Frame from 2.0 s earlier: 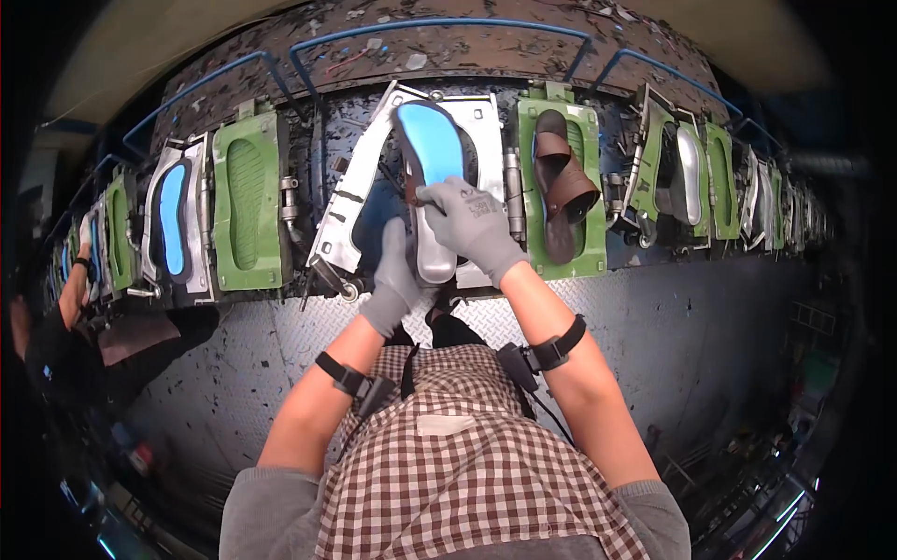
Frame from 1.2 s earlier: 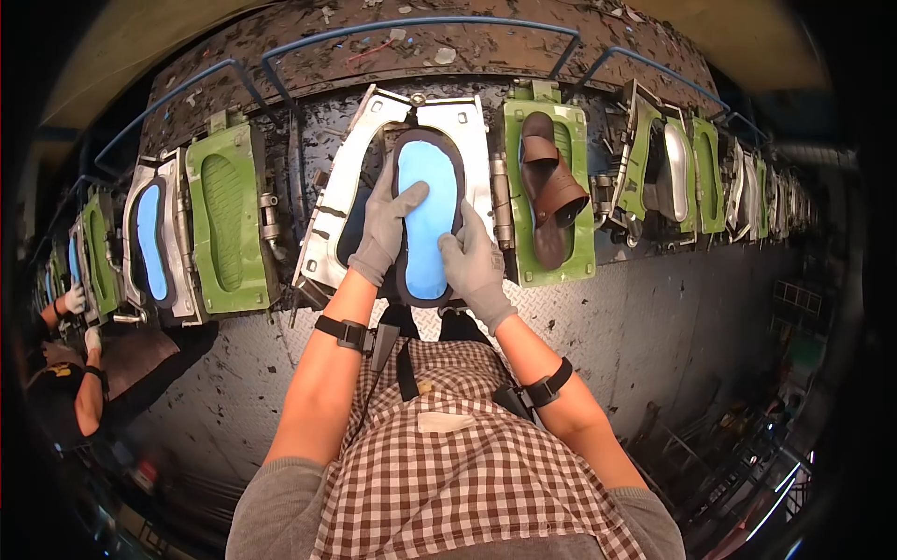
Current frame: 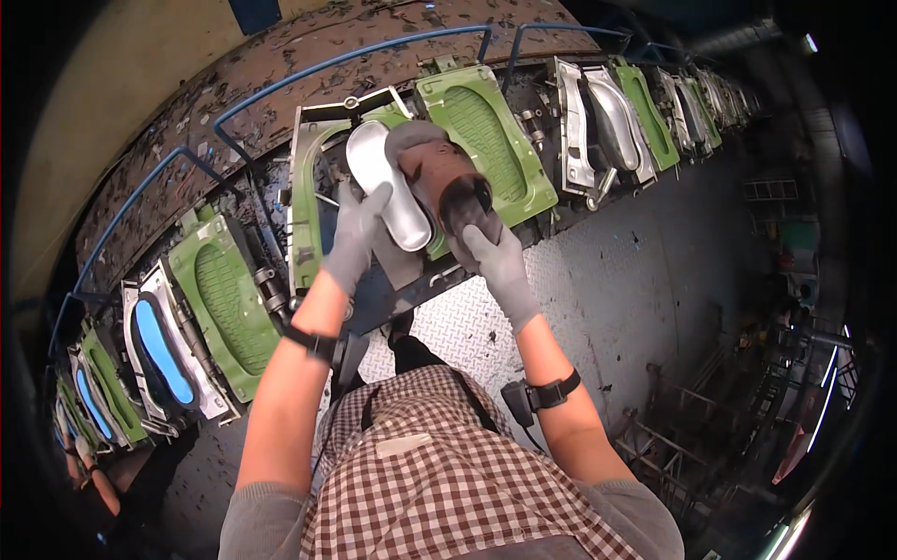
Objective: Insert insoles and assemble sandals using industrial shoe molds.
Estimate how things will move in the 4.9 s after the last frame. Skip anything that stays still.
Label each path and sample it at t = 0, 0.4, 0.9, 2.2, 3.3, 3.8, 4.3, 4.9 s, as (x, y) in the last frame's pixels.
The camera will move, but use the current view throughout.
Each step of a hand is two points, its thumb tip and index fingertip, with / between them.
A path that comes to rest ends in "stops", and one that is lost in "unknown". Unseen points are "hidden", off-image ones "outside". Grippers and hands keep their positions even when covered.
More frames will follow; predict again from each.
brown sandal with blue insole: (446, 185) (393, 110) (381, 217) (372, 180) (94, 376) stops
silver metal shoe last: (387, 185) (371, 201) hidden (414, 236) hidden hidden hidden hidden
left hand: (386, 192)/(363, 175) (366, 194)/(366, 188) (420, 290)/(407, 274) (368, 160)/(352, 148) (384, 294)/(367, 271) (488, 304)/(459, 299) (665, 297)/(663, 303) (712, 429)/(706, 425)
right hand: (467, 227)/(465, 211) (396, 163)/(387, 138) (405, 282)/(391, 269) (398, 171)/(386, 135) (503, 258)/(504, 240) (656, 357)/(646, 361) (677, 420)/(667, 421) (685, 442)/(679, 443)

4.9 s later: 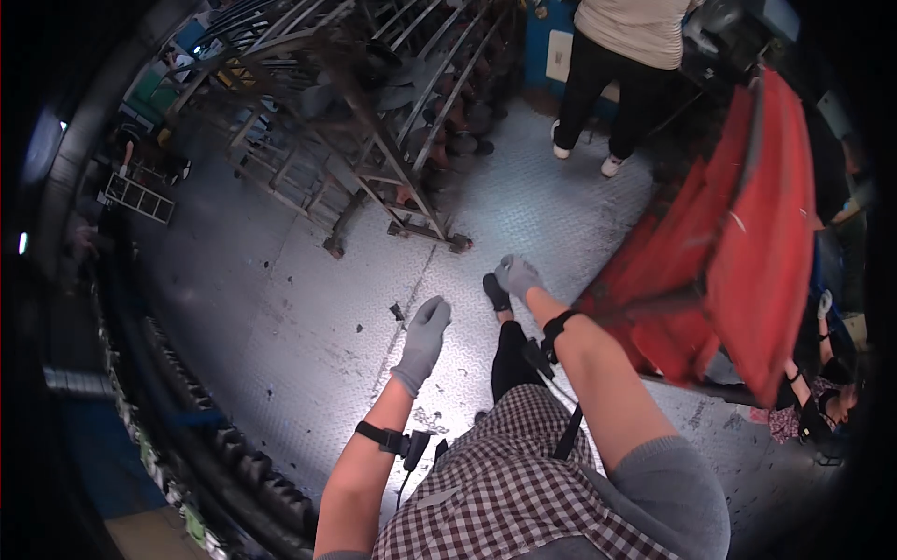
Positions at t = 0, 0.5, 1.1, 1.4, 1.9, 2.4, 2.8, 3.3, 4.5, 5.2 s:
brown sandal with blue insole: hidden (413, 197) (445, 205) (424, 293) outside outside outside hidden outside outside
brown sandal with blue insole: hidden (419, 180) (460, 199) (442, 282) outside outside outside outside stops
brown sandal with blue insole: hidden (434, 156) (462, 204) (471, 274) (351, 504) outside outside stops
brown sandal with blue insole: hidden (440, 138) (463, 186) (488, 269) (322, 496) outside outside stops
left hand: (445, 304)/(443, 298) (431, 196)/(434, 204) (456, 205)/(454, 209) (431, 295)/(431, 300) outside outside outside unknown
right hand: (497, 269)/(502, 265) (460, 170)/(463, 156) (471, 202)/(469, 201) (474, 272)/(478, 270) (340, 503)/(328, 486) outside outside outside outside outside

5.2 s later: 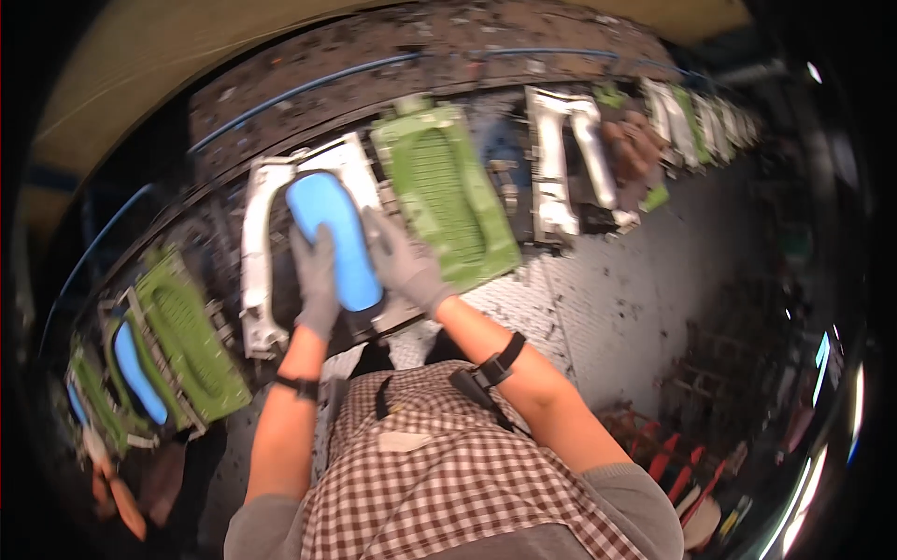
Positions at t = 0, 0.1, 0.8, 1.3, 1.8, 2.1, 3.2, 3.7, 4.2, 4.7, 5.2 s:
brown sandal with blue insole: (622, 151) (622, 151) (628, 177) (604, 125) (581, 167) (591, 175) (596, 164) (613, 160) stops
brown sandal with blue insole: (638, 144) (638, 144) (638, 144) (638, 144) (638, 144) (638, 144) (638, 144) (629, 152) (701, 127) (697, 108) (684, 118)
brown sandal with blue insole: (650, 137) (650, 137) (650, 137) (650, 137) (650, 137) (650, 137) (650, 137) (634, 145) (717, 127) stops
silver metal shoe last: (594, 161) (594, 161) (583, 163) (589, 203) hidden hidden hidden hidden hidden hidden hidden
silver metal shoe last: (681, 129) (681, 129) (681, 129) (681, 129) (681, 129) (681, 129) (681, 129) (681, 129) (665, 132) (649, 136) (662, 164)
left hand: (325, 225)/(307, 217) (333, 253)/(309, 241) (584, 161)/(554, 156) (592, 187)/(580, 180) (597, 244)/(586, 244) (599, 240)/(584, 224) (598, 155)/(573, 145) (620, 165)/(600, 145) (692, 143)/(680, 124) (649, 118)/(647, 120) (658, 158)/(658, 156)
right hand: (377, 243)/(373, 209) (431, 233)/(433, 211) (632, 204)/(626, 204) (598, 157)/(592, 141) (584, 209)/(578, 197) (596, 221)/(591, 209) (601, 167)/(596, 140) (646, 151)/(645, 137) (711, 148)/(710, 134) (695, 128)/(695, 117) (677, 143)/(669, 135)

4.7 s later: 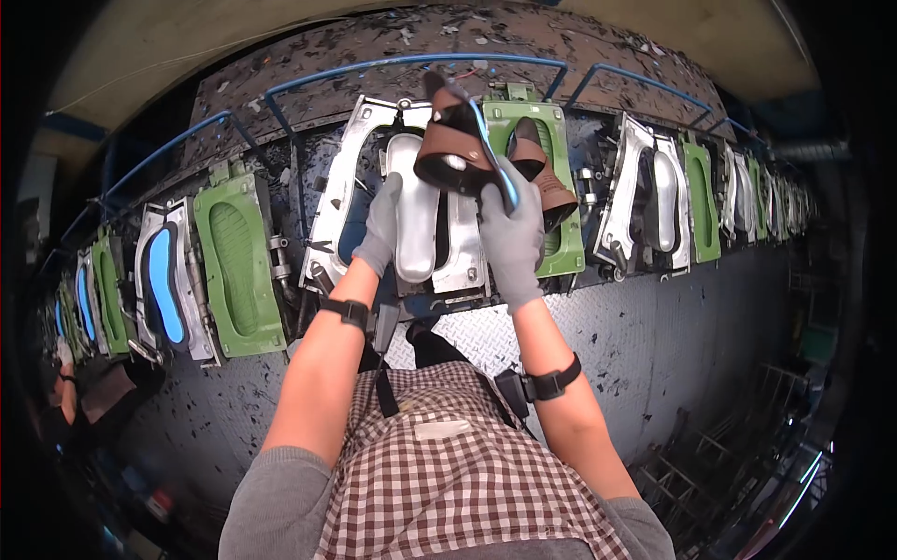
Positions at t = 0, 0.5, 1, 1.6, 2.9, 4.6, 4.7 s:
brown sandal with blue insole: (462, 140) (395, 174) (395, 246) (427, 201) (428, 193) stops
brown sandal with blue insole: (541, 179) (541, 179) (541, 179) (541, 179) (710, 201) (671, 196) (671, 199)
silver metal shoe last: (412, 207) (411, 266) hidden hidden hidden hidden hidden
left hand: (393, 175)/(416, 177) (373, 258)/(410, 250) (361, 240)/(395, 230) (431, 166)/(416, 140) (661, 190)/(646, 186) (658, 177)/(638, 156) (657, 180)/(636, 164)
right hand: (485, 192)/(499, 162) (408, 231)/(395, 213) (423, 276)/(428, 245) (449, 211)/(466, 176) (707, 230)/(703, 220) (664, 200)/(666, 177) (664, 202)/(665, 178)

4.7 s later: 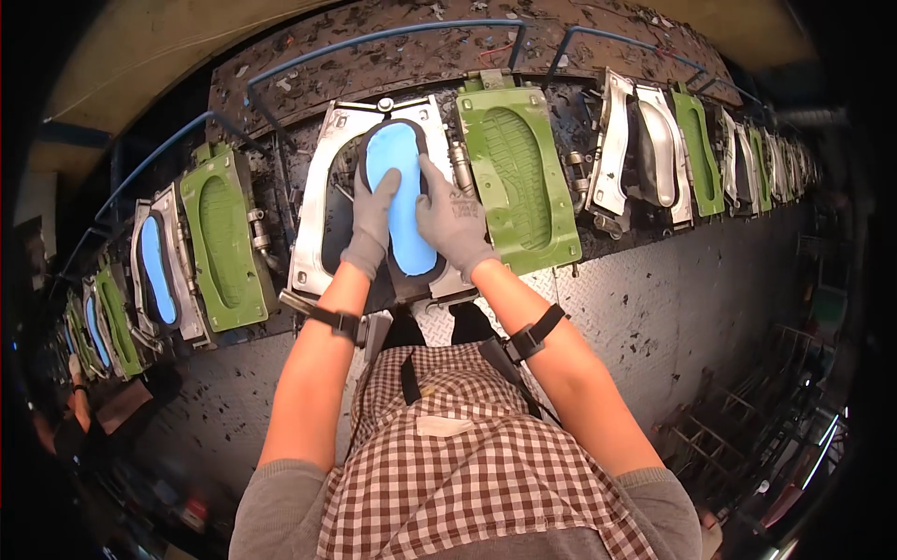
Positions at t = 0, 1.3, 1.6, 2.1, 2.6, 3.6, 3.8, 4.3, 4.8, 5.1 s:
brown sandal with blue insole: hidden hidden hidden hidden hidden (713, 465) (711, 464) (702, 456) (728, 395) (712, 398)
brown sandal with blue insole: hidden hidden hidden hidden hidden (706, 462) (704, 461) (690, 462) (718, 398) (708, 396)
pair of brown sandals: hidden hidden hidden hidden hidden (683, 463) (675, 463) (652, 459) (677, 459) (707, 419)
left hand: (397, 171)/(384, 154) (651, 312)/(634, 298) (687, 335)/(687, 330) (714, 433)/(709, 429) (718, 470)/(714, 465) (710, 470)/(712, 464) (706, 466)/(705, 464) (700, 461)/(700, 455) (711, 413)/(709, 405) (714, 403)/(710, 395)
right hand: (423, 197)/(427, 161) (635, 439)/(627, 435) (633, 457)/(626, 452) (662, 457)/(657, 452) (685, 466)/(681, 462) (679, 472)/(677, 475) (677, 468)/(675, 468) (659, 470)/(655, 467) (683, 466)/(678, 465) (711, 428)/(707, 426)

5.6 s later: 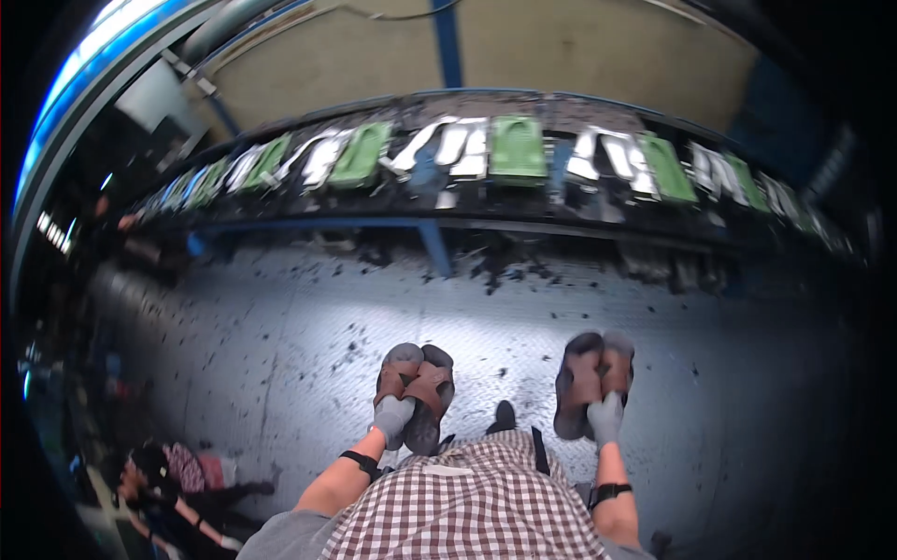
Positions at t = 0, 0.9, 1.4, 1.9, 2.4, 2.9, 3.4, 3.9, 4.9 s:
brown sandal with blue insole: (397, 392) (224, 229) (256, 143) (246, 139) (234, 138) (222, 157) (225, 161) (236, 152) (245, 148)
brown sandal with blue insole: (429, 396) (258, 245) (332, 134) (326, 139) (326, 139) (326, 139) (326, 139) (326, 139) (334, 127)
pair of brown sandals: (594, 384) (373, 142) stops
silver metal shoe last: hidden (240, 164) (240, 164) (240, 164) (246, 181) (229, 196) hidden hidden hidden
left hand: (408, 402)/(394, 404) (250, 251)/(247, 250) (271, 167)/(271, 166) (237, 163)/(241, 167) (247, 171)/(254, 175) (227, 179)/(239, 188) (241, 165)/(250, 166) (252, 162)/(258, 163) (332, 159)/(340, 165)
right hand: (593, 400)/(602, 399) (302, 179)/(314, 161) (314, 151)/(329, 133) (265, 160)/(270, 156) (247, 157)/(254, 154) (225, 188)/(230, 185) (240, 181)/(252, 178) (253, 169)/(260, 161) (340, 135)/(348, 134)

